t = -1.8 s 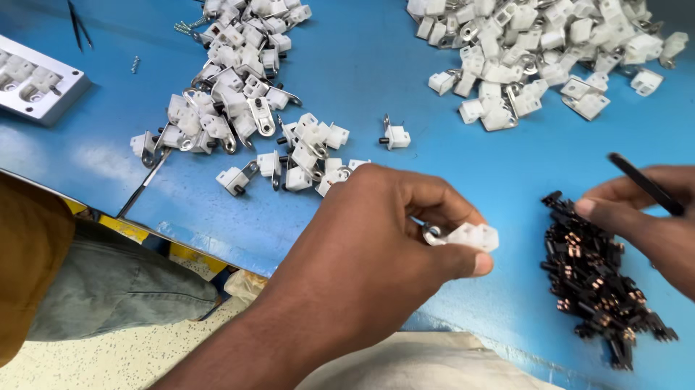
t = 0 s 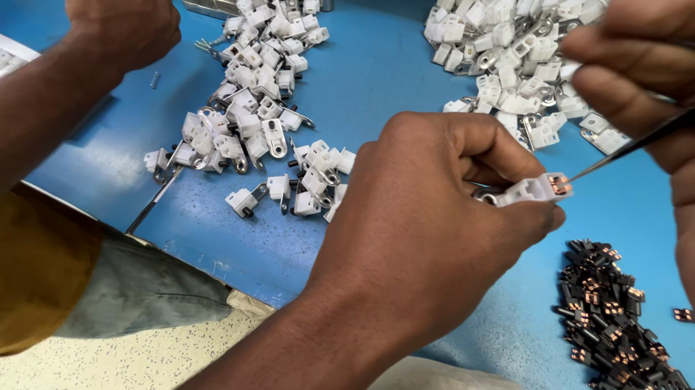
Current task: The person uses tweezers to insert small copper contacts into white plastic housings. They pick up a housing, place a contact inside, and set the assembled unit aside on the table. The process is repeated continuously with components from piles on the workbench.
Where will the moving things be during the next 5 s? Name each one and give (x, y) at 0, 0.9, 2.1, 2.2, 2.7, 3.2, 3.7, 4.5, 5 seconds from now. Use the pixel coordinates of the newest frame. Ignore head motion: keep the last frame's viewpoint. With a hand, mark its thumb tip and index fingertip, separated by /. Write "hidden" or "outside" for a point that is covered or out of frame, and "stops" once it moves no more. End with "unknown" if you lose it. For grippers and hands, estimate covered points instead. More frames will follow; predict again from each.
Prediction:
black tweezers: hidden (473, 81) (656, 203) (662, 210) (606, 231) (584, 230) (583, 214) (672, 209) (653, 177)
white plastic housing with metal tab: (532, 191) (310, 129) (339, 126) stops
white plastic housing with metal tab: (456, 108) (461, 107) (492, 254) (490, 245) (501, 242) (496, 242) (490, 237) (523, 236) (561, 232)
black plunger with copper contact: hidden hidden hidden hidden (552, 244) (534, 240) (532, 237) (525, 227) (568, 224)
left hand: (555, 217)/(529, 212) (321, 144)/(306, 113) (513, 281)/(487, 265) (516, 270)/(489, 256) (521, 267)/(498, 253) (514, 268)/(492, 253) (508, 259)/(490, 246) (541, 263)/(526, 240) (572, 267)/(554, 242)

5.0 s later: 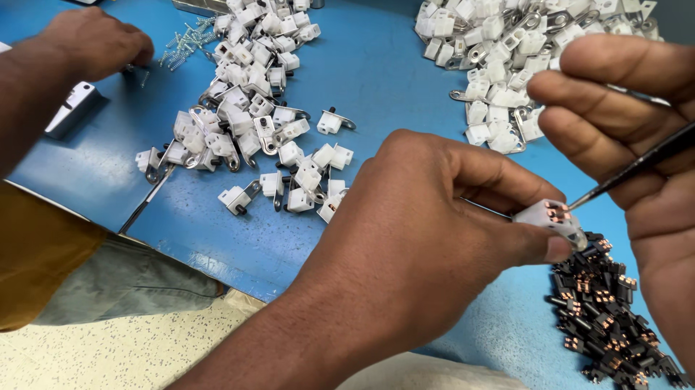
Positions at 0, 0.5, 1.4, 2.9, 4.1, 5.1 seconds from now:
black tweezers: (641, 166) (644, 173) hidden hidden outside (668, 273)
white plastic housing with metal tab: (548, 220) (564, 206) (314, 139) (316, 132) stops
white plastic housing with metal tab: (478, 134) (479, 138) (481, 141) (452, 259) (526, 294) (513, 272)
black plunger with copper contact: (557, 213) (576, 203) hidden hidden hidden hidden
black plunger with copper contact: hidden hidden hidden hidden (558, 285) (519, 276)
left hand: (562, 256)/(544, 232) (577, 243)/(558, 221) (317, 139)/(309, 124) (482, 302)/(468, 289) (545, 343)/(547, 301) (540, 329)/(517, 293)
right hand: outside/(621, 97) (682, 99)/(621, 67) (491, 145)/(490, 130) (660, 329)/(653, 270) (608, 321)/(626, 330) outside/(655, 157)

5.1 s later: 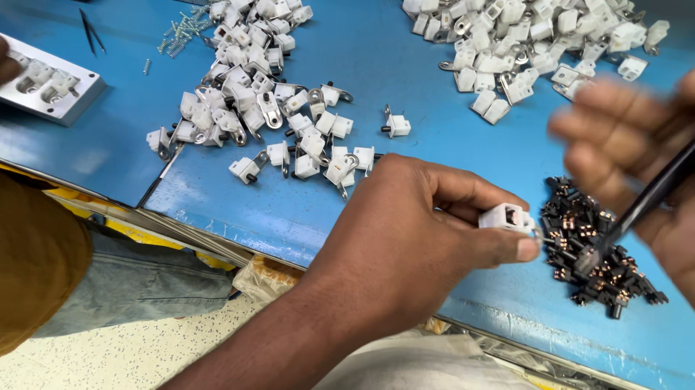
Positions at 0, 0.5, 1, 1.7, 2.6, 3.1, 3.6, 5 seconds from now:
black tweezers: (643, 206) (607, 147) (600, 114) (593, 81) (537, 108) (524, 191) (602, 165) (617, 110)
white plastic housing with metal tab: (506, 220) (532, 200) (486, 139) (489, 123) (314, 111) hidden hidden hidden
white plastic housing with metal tab: (496, 110) (496, 110) (496, 110) (496, 110) (503, 126) (462, 208) (478, 224) (479, 160)
black plunger with copper contact: (511, 216) (499, 175) (485, 133) (495, 119) hidden hidden hidden hidden
black plunger with copper contact: hidden hidden hidden hidden hidden hidden (556, 186) (479, 145)
left hand: (532, 256)/(511, 233) (563, 239)/(535, 229) (510, 161)/(499, 153) (507, 150)/(493, 144) (332, 127)/(306, 135) (466, 213)/(452, 195) (502, 255)/(481, 241) (509, 173)/(488, 154)
right hand: (688, 93)/(627, 104) outside/(582, 72) unknown

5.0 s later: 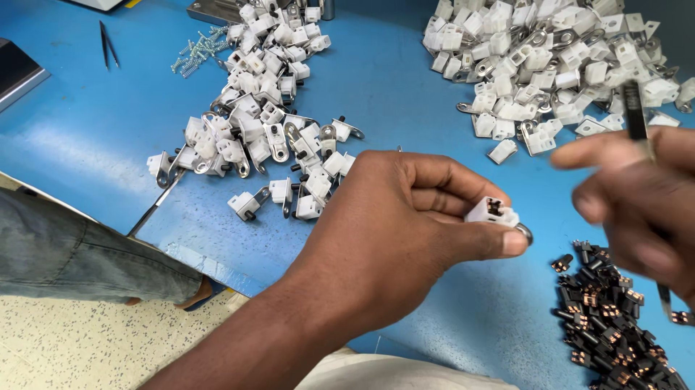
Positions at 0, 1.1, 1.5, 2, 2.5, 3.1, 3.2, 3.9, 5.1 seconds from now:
black tweezers: (646, 173) (529, 144) (563, 220) (592, 237) (613, 217) (655, 175) (689, 157) (665, 204) (614, 133)
white plastic housing with metal tab: (493, 214) (332, 158) hidden hidden hidden hidden hidden hidden hidden
white plastic housing with metal tab: (503, 152) (508, 156) (476, 244) (476, 263) (491, 219) (501, 214) (507, 214) (503, 214) hidden
black plunger with copper contact: hidden hidden hidden (564, 259) (556, 172) (505, 202) (514, 202) (506, 208) hidden
left hand: (528, 246)/(504, 216) (348, 174)/(330, 151) (493, 275)/(468, 249) (507, 304)/(489, 266) (530, 258)/(498, 232) (540, 253)/(508, 223) (540, 255)/(508, 227) (542, 252)/(513, 219) (394, 171)/(385, 169)
right hand: (604, 149)/(592, 153) (516, 169)/(512, 148) (513, 245)/(513, 232) (569, 266)/(558, 249) (577, 192)/(572, 165) (567, 190)/(568, 163) (595, 164)/(584, 139) (668, 96)/(618, 86) (568, 154)/(584, 144)

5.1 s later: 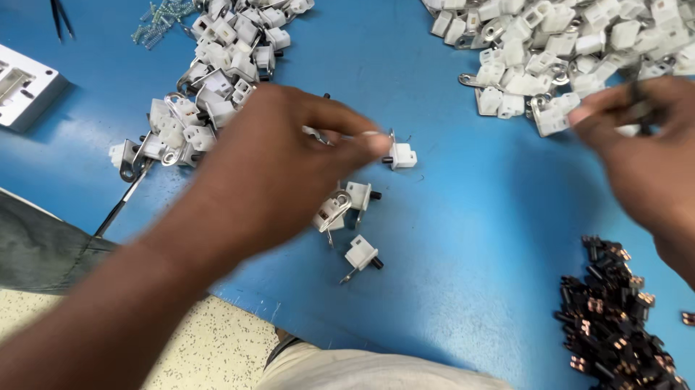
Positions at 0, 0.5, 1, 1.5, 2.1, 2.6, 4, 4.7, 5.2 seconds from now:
black tweezers: (638, 105) (606, 225) (633, 195) (601, 190) (606, 180) (603, 170) hidden (675, 172) (555, 185)
white plastic housing with metal tab: (555, 117) (485, 231) (474, 269) (458, 249) (470, 243) (479, 234) (536, 224) (514, 217) hidden
black plunger with copper contact: hidden hidden hidden (536, 200) hidden hidden (562, 224) hidden hidden
left hand: (385, 159)/(376, 154) (512, 251)/(484, 243) (514, 310)/(485, 291) (504, 286)/(476, 267) (507, 282)/(480, 261) (503, 276)/(479, 245) (567, 274)/(538, 243) (535, 252)/(521, 229) (378, 105)/(362, 57)
right hand: (583, 130)/(602, 117) (543, 250)/(548, 215) (567, 216)/(583, 210) (537, 211)/(550, 181) (551, 204)/(564, 187) (550, 192)/(563, 188) unknown

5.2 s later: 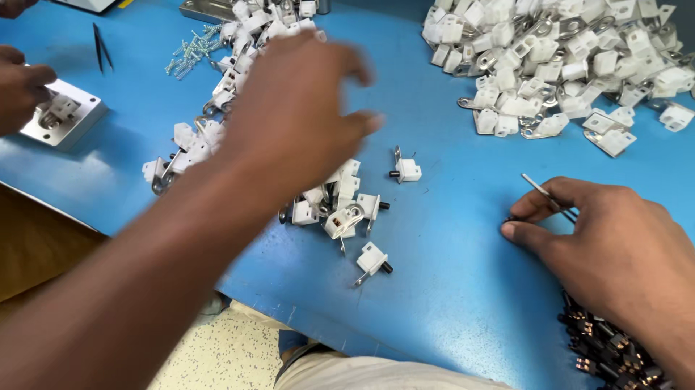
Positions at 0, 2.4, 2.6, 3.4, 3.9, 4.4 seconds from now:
black tweezers: (552, 200) hidden (649, 162) (590, 119) (614, 248) (638, 208)
white plastic housing with metal tab: (486, 122) (558, 197) (564, 195) (323, 151) hidden hidden
white plastic housing with metal tab: (548, 127) (548, 127) (548, 127) (558, 129) (489, 257) (485, 254)
black plunger with copper contact: (510, 221) (567, 193) (577, 190) hidden hidden hidden
left hand: (382, 127)/(367, 85) (586, 228)/(580, 213) (596, 227)/(580, 217) (322, 138)/(309, 124) (507, 285)/(493, 265) (513, 299)/(497, 275)

